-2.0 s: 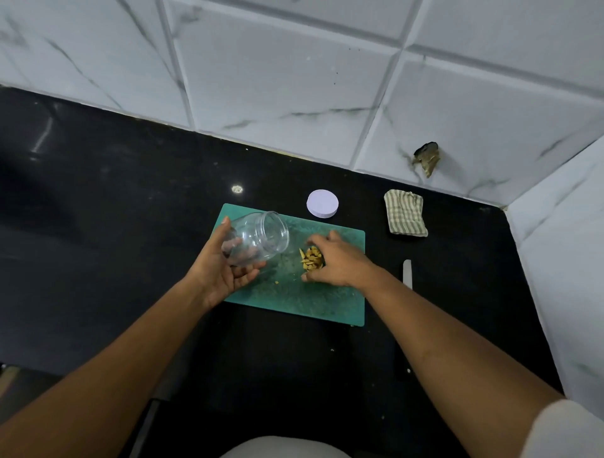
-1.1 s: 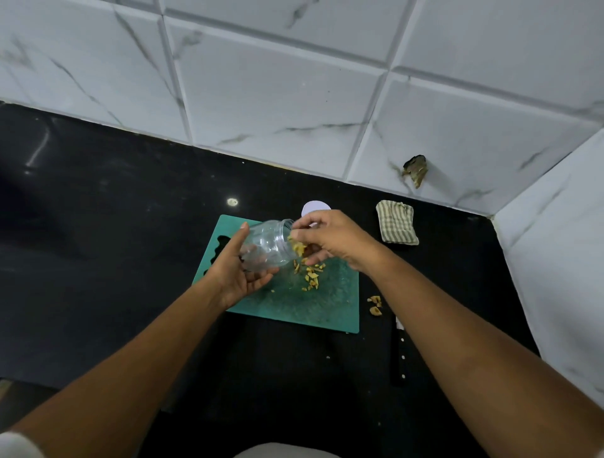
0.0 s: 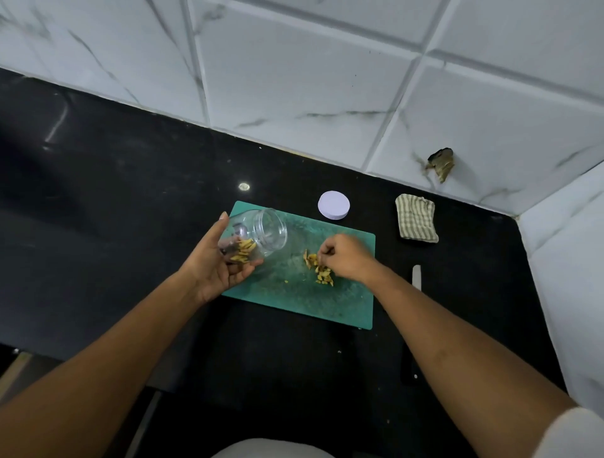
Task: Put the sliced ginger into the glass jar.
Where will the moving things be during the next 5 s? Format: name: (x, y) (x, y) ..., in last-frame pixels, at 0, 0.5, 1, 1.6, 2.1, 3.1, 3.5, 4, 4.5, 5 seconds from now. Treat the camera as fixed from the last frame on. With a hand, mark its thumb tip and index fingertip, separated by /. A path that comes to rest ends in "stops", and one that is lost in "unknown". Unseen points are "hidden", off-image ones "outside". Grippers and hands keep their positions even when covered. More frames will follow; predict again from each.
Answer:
clear glass jar: (254, 236) (267, 236) (260, 232) (255, 230) (260, 230) (264, 235) (266, 235) (274, 232) (259, 234) (252, 236)
sliced ginger: (319, 268) (315, 266) (317, 262) (321, 264) (324, 266) (320, 275) (349, 250) (262, 244) (247, 248) (240, 248)
left hand: (230, 214)/(255, 243) (245, 216)/(268, 242) (237, 212)/(261, 239) (229, 210)/(254, 237) (236, 208)/(261, 234) (240, 214)/(262, 240) (244, 214)/(265, 239) (251, 211)/(274, 237) (235, 212)/(257, 238) (228, 213)/(251, 237)
right hand: (324, 258)/(320, 263) (330, 272)/(328, 265) (290, 286)/(288, 286) (312, 260)/(300, 244) (324, 281)/(343, 253) (327, 268)/(322, 265) (339, 246)/(341, 242) (319, 214)/(310, 211) (332, 270)/(319, 271) (328, 261)/(314, 261)

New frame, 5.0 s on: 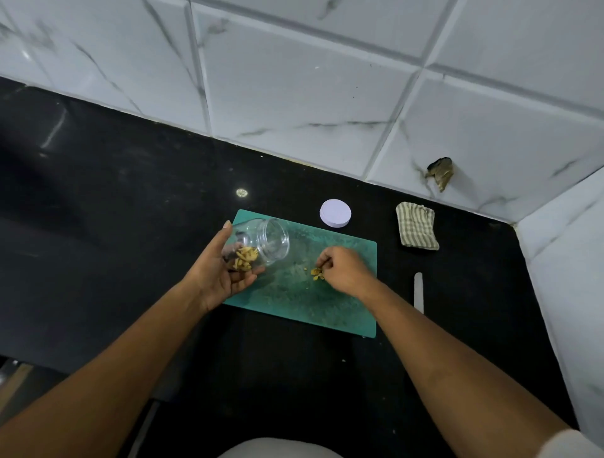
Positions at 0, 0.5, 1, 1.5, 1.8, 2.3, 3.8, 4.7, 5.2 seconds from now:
clear glass jar: (256, 245) (261, 247) (258, 250) (265, 252) (275, 247) (263, 249) (259, 248) (271, 239) (267, 217)
sliced ginger: (244, 258) (250, 261) (246, 263) (252, 266) (265, 259) (251, 262) (246, 262) (259, 252) (255, 229)
left hand: (233, 223)/(255, 246) (239, 225)/(262, 249) (235, 229)/(258, 252) (244, 231)/(264, 256) (255, 225)/(277, 251) (240, 228)/(265, 252) (237, 226)/(258, 250) (249, 218)/(269, 243) (246, 194)/(264, 222)
right hand: (331, 270)/(316, 269) (309, 271)/(315, 264) (318, 272)/(308, 267) (339, 245)/(343, 240) (312, 235)/(305, 231) (296, 228)/(289, 235) (338, 254)/(341, 252) (348, 225)/(353, 220) (321, 222)/(335, 197)

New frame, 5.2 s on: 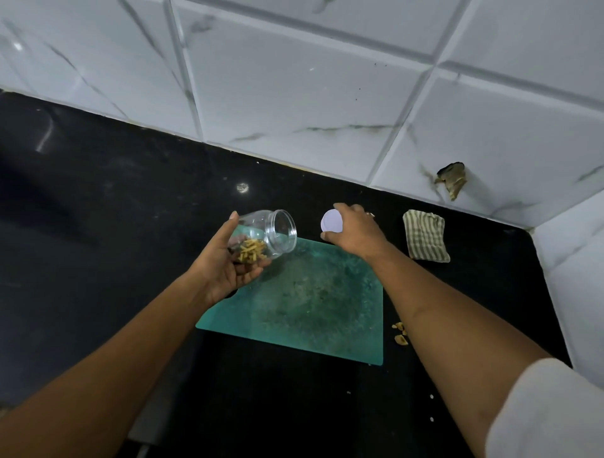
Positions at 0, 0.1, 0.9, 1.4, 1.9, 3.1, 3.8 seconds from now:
clear glass jar: (262, 236) (264, 234) (281, 242) (307, 271) (324, 278) (307, 234) (326, 210)
lavender jar lid: (333, 222) (332, 222) (318, 244) (347, 289) (370, 306) (332, 238) (335, 188)
sliced ginger: (250, 250) (251, 248) (269, 254) (295, 280) (308, 284) (297, 245) (332, 221)
left hand: (239, 214)/(260, 240) (240, 212)/(262, 237) (265, 218)/(284, 245) (296, 250)/(312, 274) (317, 258)/(325, 277) (290, 220)/(296, 226) (303, 213)/(321, 193)
right hand: (322, 236)/(337, 207) (320, 237)/(332, 211) (313, 265)/(313, 212) (350, 254)/(341, 295) (359, 274)/(360, 285) (319, 240)/(336, 219) (321, 198)/(341, 179)

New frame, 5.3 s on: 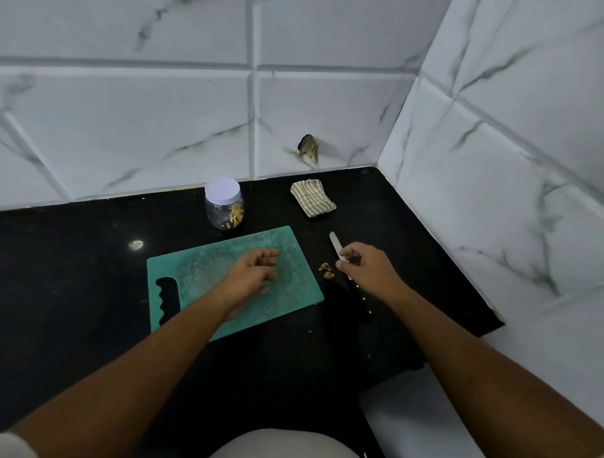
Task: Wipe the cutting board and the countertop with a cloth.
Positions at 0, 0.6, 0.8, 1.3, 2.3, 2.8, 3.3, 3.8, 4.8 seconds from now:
checked cloth: (312, 197) (312, 197) (312, 197) (312, 197) (335, 241) (339, 257) (288, 250) (268, 238) (291, 225)
black-handled knife: (350, 277) (350, 277) (350, 277) (350, 277) (350, 277) (350, 277) (350, 260) (316, 216) (297, 204)
left hand: (273, 274)/(280, 254) (286, 267)/(292, 248) (293, 247)/(298, 230) (301, 224)/(303, 211) (325, 253)/(325, 244) (343, 254)/(342, 251) (287, 246)/(291, 239) (265, 232)/(268, 225) (229, 253)/(225, 238)
right hand: (338, 263)/(341, 254) (341, 254)/(342, 245) (332, 233)/(333, 222) (316, 224)/(312, 211) (341, 235)/(337, 226) (362, 249)/(359, 250) (350, 274)/(355, 268) (316, 224)/(322, 220) (293, 219)/(284, 209)

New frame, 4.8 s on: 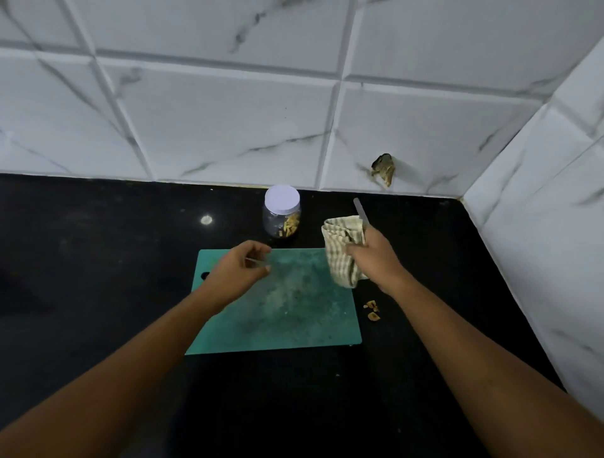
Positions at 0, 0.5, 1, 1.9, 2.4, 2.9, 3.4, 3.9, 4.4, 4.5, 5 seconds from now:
checked cloth: (343, 249) (315, 262) (300, 243) (275, 308) (235, 314) (277, 302) (336, 265) (332, 317) (320, 320) (344, 335) (338, 340)
left hand: (271, 268)/(271, 251) (236, 338)/(234, 270) (219, 344)/(226, 269) (202, 342)/(210, 267) (197, 347)/(210, 267) (222, 339)/(224, 263) (250, 336)/(257, 269) (267, 335)/(281, 267) stops
right hand: (347, 247)/(339, 234) (319, 269)/(318, 263) (307, 255)/(303, 252) (280, 314)/(269, 314) (237, 322)/(228, 318) (282, 306)/(272, 301) (349, 267)/(337, 266) (349, 323)/(336, 313) (334, 329)/(316, 318) (355, 335)/(340, 331) (347, 334)/(334, 330)

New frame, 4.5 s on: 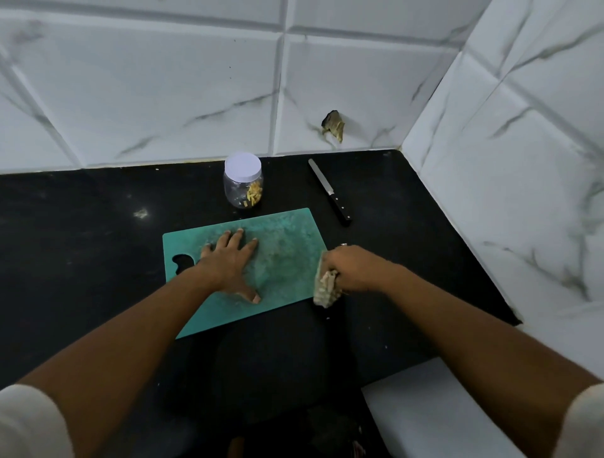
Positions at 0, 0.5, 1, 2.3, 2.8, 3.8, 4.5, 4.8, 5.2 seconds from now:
checked cloth: (327, 284) (322, 289) (278, 218) (311, 290) (326, 283) (349, 268) (354, 276) (337, 258) (342, 260)
green cutting board: (247, 268) (247, 268) (247, 268) (247, 268) (247, 268) (248, 259) stops
left hand: (258, 300)/(255, 235) (259, 299)/(255, 236) (192, 312)/(171, 255) (178, 298)/(168, 257) (229, 296)/(221, 253) (279, 299)/(264, 242) (274, 293)/(257, 240) (273, 294)/(255, 244) (269, 295)/(253, 247)
right hand: (338, 280)/(323, 280) (331, 280)/(318, 281) (287, 228)/(286, 231) (313, 283)/(307, 290) (335, 274)/(321, 276) (362, 268)/(347, 268) (368, 277)/(351, 275) (349, 258)/(336, 256) (356, 259)/(343, 261)

